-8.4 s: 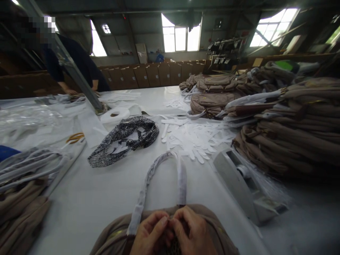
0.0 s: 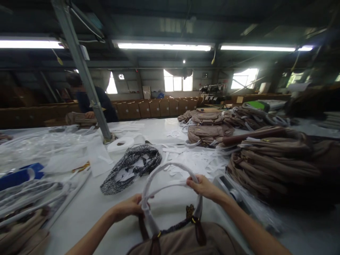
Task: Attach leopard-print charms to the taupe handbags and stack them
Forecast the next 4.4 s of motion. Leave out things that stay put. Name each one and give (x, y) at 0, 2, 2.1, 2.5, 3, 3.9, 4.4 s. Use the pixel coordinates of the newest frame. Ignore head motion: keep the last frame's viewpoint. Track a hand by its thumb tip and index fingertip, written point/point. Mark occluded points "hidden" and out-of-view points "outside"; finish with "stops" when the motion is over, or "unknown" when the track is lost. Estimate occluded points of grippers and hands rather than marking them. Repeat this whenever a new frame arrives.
taupe handbag with leopard-print charm: (183, 239) (174, 221) (174, 223) (168, 203) (160, 197) (161, 221) (165, 222)
white fastening strip: hidden hidden hidden hidden (197, 185) (175, 161) hidden
right hand: (187, 181)/(190, 187) (176, 186)/(175, 189) (175, 187)/(173, 190) (180, 193)/(178, 193) (192, 174)/(191, 175) (176, 160)/(175, 169) unknown

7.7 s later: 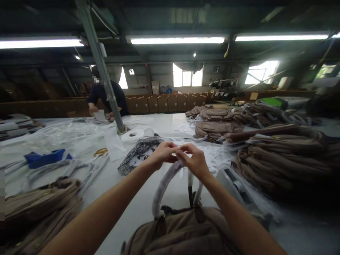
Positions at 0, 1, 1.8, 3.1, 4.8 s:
taupe handbag with leopard-print charm: (178, 234) (188, 254) (187, 247) outside (171, 196)
white fastening strip: (178, 152) (170, 149) (172, 164) (160, 157) hidden
left hand: (182, 149)/(178, 151) (168, 137)/(169, 139) (169, 200)/(171, 201) (183, 215)/(184, 208) unknown
right hand: (179, 152)/(179, 150) (174, 163)/(170, 157) (203, 198)/(198, 193) (202, 227)/(193, 219) (204, 166)/(204, 164)

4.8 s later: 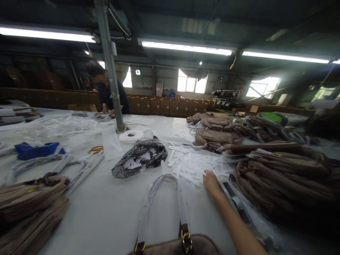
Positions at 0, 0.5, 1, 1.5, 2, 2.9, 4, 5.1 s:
taupe handbag with leopard-print charm: (170, 247) (170, 247) (170, 247) (170, 247) (170, 247) (170, 247) hidden outside
small white protective sleeve: hidden hidden hidden hidden (146, 158) (175, 157) (196, 200) (128, 232)
right hand: (201, 175)/(202, 173) (186, 173)/(185, 170) (142, 159)/(143, 156) (145, 158)/(147, 157) (150, 155)/(148, 157) (178, 157)/(178, 160) (202, 193)/(203, 195) (123, 228)/(130, 229)

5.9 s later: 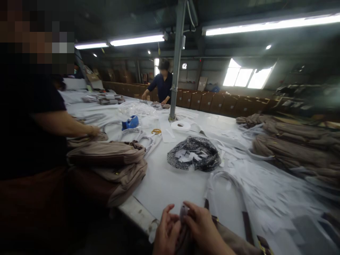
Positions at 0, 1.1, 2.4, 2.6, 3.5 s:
taupe handbag with leopard-print charm: (218, 241) (202, 227) outside (223, 254) (227, 254)
left hand: (180, 218)/(177, 208) (178, 214)/(178, 220) (181, 213)/(182, 218) (182, 215)/(182, 214) (182, 218)/(184, 213)
right hand: (186, 217)/(181, 210) (180, 209)/(175, 206) (185, 212)/(180, 213) (186, 210)/(180, 210) (186, 206)/(185, 212)

